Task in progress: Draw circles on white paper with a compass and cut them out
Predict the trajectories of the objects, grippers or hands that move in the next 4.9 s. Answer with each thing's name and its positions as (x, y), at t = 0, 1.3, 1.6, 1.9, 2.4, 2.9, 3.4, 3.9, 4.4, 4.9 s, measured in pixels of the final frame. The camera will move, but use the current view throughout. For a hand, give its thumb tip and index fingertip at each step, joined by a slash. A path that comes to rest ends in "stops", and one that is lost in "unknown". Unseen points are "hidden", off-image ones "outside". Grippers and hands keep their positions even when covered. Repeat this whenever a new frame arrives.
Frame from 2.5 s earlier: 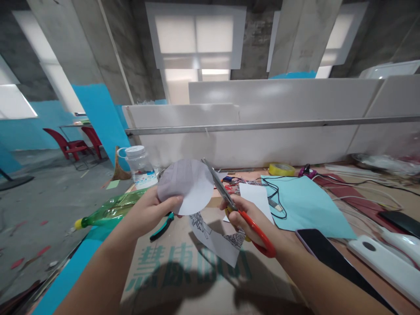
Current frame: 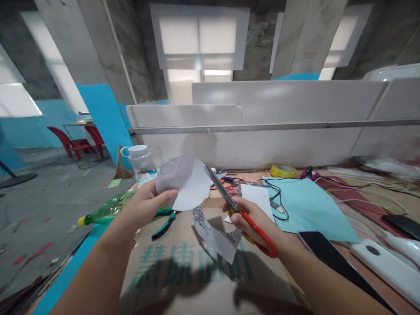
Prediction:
red and yellow handled scissors: (239, 214) (236, 213) (237, 212) (234, 211) (237, 204) (234, 209) stops
white paper circle: (184, 183) (189, 188) (190, 188) (191, 188) (191, 182) (204, 195) (209, 221) (205, 210) (196, 208) (189, 209)
left hand: (179, 192)/(179, 188) (184, 193)/(184, 192) (184, 193)/(182, 195) (185, 193)/(184, 195) (191, 190)/(186, 192) (203, 202)/(198, 206) (206, 224)/(203, 228) (201, 215)/(199, 226) (188, 211)/(188, 209) (193, 219)/(195, 205)
right hand: (226, 215)/(223, 212) (232, 210)/(221, 213) (231, 211)/(222, 210) (228, 211)/(221, 211) (228, 199)/(226, 203) (229, 208)/(232, 202) stops

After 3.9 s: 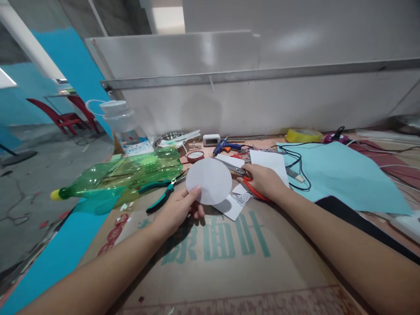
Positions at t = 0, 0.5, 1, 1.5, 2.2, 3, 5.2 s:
red and yellow handled scissors: (244, 177) (244, 177) (245, 178) (245, 177) (246, 176) (269, 170) (245, 260)
white paper circle: (209, 181) (198, 179) (189, 180) (187, 182) (192, 181) (205, 188) (202, 190)
white paper scrap with printed drawings: (234, 201) (234, 201) (234, 201) (234, 201) (234, 201) (234, 201) (203, 214)
left hand: (204, 186)/(202, 199) (188, 182)/(189, 180) (195, 191)/(196, 175) (208, 213)/(209, 198) (197, 201)/(191, 182) (190, 194)/(205, 185) unknown
right hand: (239, 178)/(242, 173) (240, 178)/(242, 172) (239, 178)/(242, 172) (240, 178)/(242, 174) (241, 179)/(243, 174) (259, 168)/(259, 162) (200, 210)/(179, 197)

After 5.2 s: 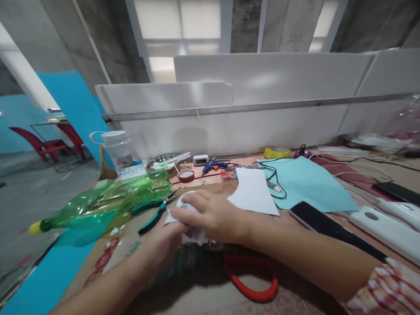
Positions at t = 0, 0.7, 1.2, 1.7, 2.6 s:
white paper scrap with printed drawings: (192, 219) (298, 227) hidden hidden hidden
right hand: (191, 221)/(172, 211) (269, 219)/(275, 239) unknown

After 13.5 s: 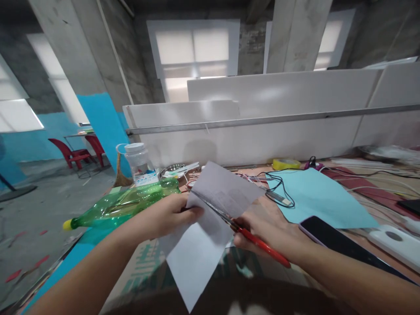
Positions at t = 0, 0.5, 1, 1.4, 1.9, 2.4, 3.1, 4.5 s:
red and yellow handled scissors: (240, 228) (260, 244) (253, 232) (239, 234) (246, 221) (253, 207) (241, 227) hidden
white paper sheet: (213, 214) (215, 231) (219, 220) (222, 199) (210, 181) (223, 223) (204, 194) (208, 202)
left hand: (201, 211)/(200, 221) (205, 222)/(208, 225) (198, 219)/(200, 191) (199, 195)/(206, 194) (205, 190)/(203, 186) (223, 211)/(223, 216) (199, 184)/(198, 178) (210, 193)/(205, 195)
right hand: (227, 239)/(234, 236) (230, 244)/(224, 233) (231, 229)/(223, 223) (227, 245)/(223, 233) unknown

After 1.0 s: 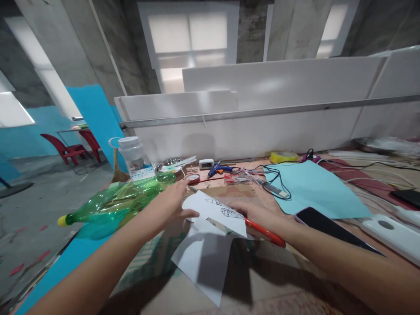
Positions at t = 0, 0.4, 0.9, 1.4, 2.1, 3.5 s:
red and yellow handled scissors: (249, 224) (236, 226) (242, 213) (249, 199) (237, 220) hidden
white paper sheet: (217, 213) (218, 192) (206, 174) (220, 216) (200, 187) (204, 196)
left hand: (195, 213)/(197, 185) (195, 188)/(202, 187) (201, 184)/(199, 179) (219, 204)/(220, 209) (195, 177)/(194, 172) (205, 186)/(202, 188)
right hand: (228, 221)/(220, 216) (224, 237)/(220, 225) unknown

